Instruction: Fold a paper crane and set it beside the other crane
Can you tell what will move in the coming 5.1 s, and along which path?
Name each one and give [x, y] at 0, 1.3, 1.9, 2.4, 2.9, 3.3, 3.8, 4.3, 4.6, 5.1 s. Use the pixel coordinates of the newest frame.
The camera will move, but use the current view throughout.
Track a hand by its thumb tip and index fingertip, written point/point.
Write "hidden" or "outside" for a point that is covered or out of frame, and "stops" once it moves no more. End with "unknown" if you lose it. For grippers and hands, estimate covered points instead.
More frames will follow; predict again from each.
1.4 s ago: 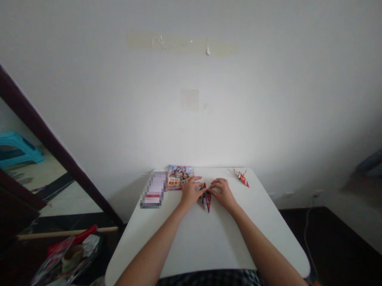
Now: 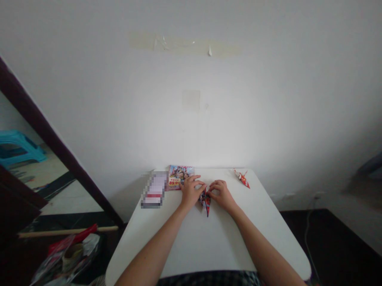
partly folded red patterned paper: [205, 199] [203, 198] [204, 198] [204, 198] [204, 197] [203, 197] [207, 194] stops
right hand: [208, 192]/[208, 193] [208, 192]/[208, 193] [209, 191]/[208, 192] [209, 191]/[209, 192] [210, 194]/[209, 193] [210, 193]/[208, 192] [212, 190]/[211, 192] [216, 189]/[214, 190] [215, 190]/[213, 190] [212, 192]/[211, 190]

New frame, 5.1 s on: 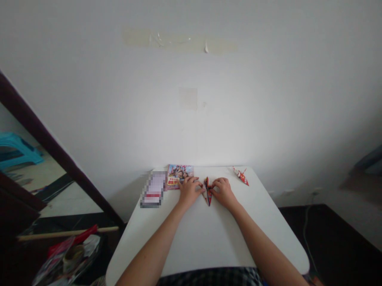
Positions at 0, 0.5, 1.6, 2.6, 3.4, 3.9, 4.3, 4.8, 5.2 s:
left hand: [203, 190]/[203, 189] [204, 191]/[203, 190] [201, 189]/[202, 190] [201, 188]/[202, 188] [201, 189]/[198, 185] [201, 189]/[202, 184] stops

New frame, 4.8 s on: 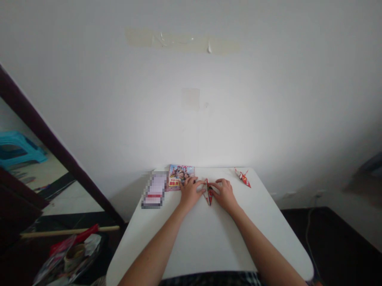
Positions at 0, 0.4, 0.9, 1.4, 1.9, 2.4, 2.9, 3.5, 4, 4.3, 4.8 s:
left hand: [204, 190]/[205, 184] [203, 190]/[203, 183] [203, 190]/[202, 190] [203, 190]/[203, 188] [203, 190]/[201, 189] [202, 190]/[200, 187] [202, 190]/[199, 186] [203, 190]/[200, 186] [205, 192]/[206, 189] [204, 190]/[205, 190] [206, 193]/[207, 193]
right hand: [212, 190]/[209, 184] [212, 192]/[212, 187] [212, 191]/[212, 189] [212, 191]/[211, 185] [212, 189]/[212, 186] [206, 193]/[211, 190] [209, 201]/[212, 190] [212, 190]/[213, 187] [214, 189]/[213, 187] stops

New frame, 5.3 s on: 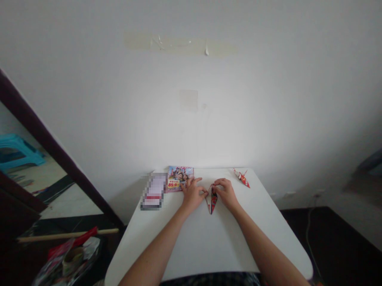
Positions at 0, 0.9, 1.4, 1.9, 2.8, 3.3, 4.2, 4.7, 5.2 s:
left hand: [206, 194]/[207, 195] [206, 191]/[206, 192] [206, 191]/[206, 192] [205, 190]/[206, 191] [203, 186]/[204, 187] [202, 191]/[204, 189] stops
right hand: [214, 187]/[213, 186] [213, 188]/[212, 189] [212, 190]/[211, 191] [210, 192]/[210, 193] [208, 196]/[209, 196] [212, 193]/[212, 192] [211, 194]/[211, 192] stops

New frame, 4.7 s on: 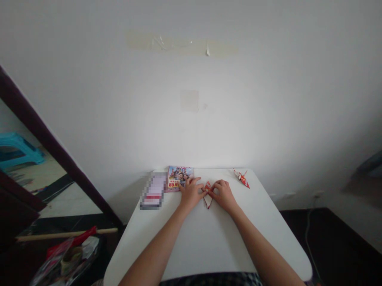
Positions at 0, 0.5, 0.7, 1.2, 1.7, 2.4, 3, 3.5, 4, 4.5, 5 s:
partly folded red patterned paper: [208, 195] [208, 195] [208, 192] [208, 191] [207, 188] [207, 186] [208, 186] [208, 186] [208, 189] [208, 192] [207, 193]

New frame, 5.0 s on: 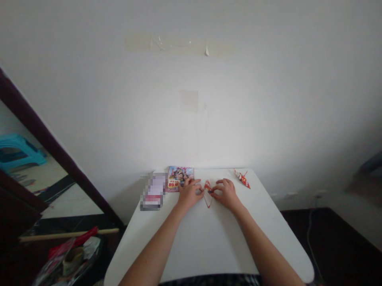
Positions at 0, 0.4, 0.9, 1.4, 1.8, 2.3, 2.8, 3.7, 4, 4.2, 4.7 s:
left hand: [203, 193]/[203, 193] [204, 192]/[204, 189] [205, 196]/[203, 190] [207, 203]/[203, 190] [205, 200]/[204, 190] [204, 197]/[203, 189] [205, 190]/[203, 190] [203, 192]/[204, 190] [204, 189]/[203, 190] [204, 189]/[203, 190] [205, 190]/[207, 186]
right hand: [212, 194]/[211, 191] [212, 192]/[211, 189] [211, 198]/[210, 188] [210, 202]/[210, 189] [210, 204]/[210, 188] [216, 196]/[210, 188] [213, 191]/[211, 189] [214, 190]/[214, 192] stops

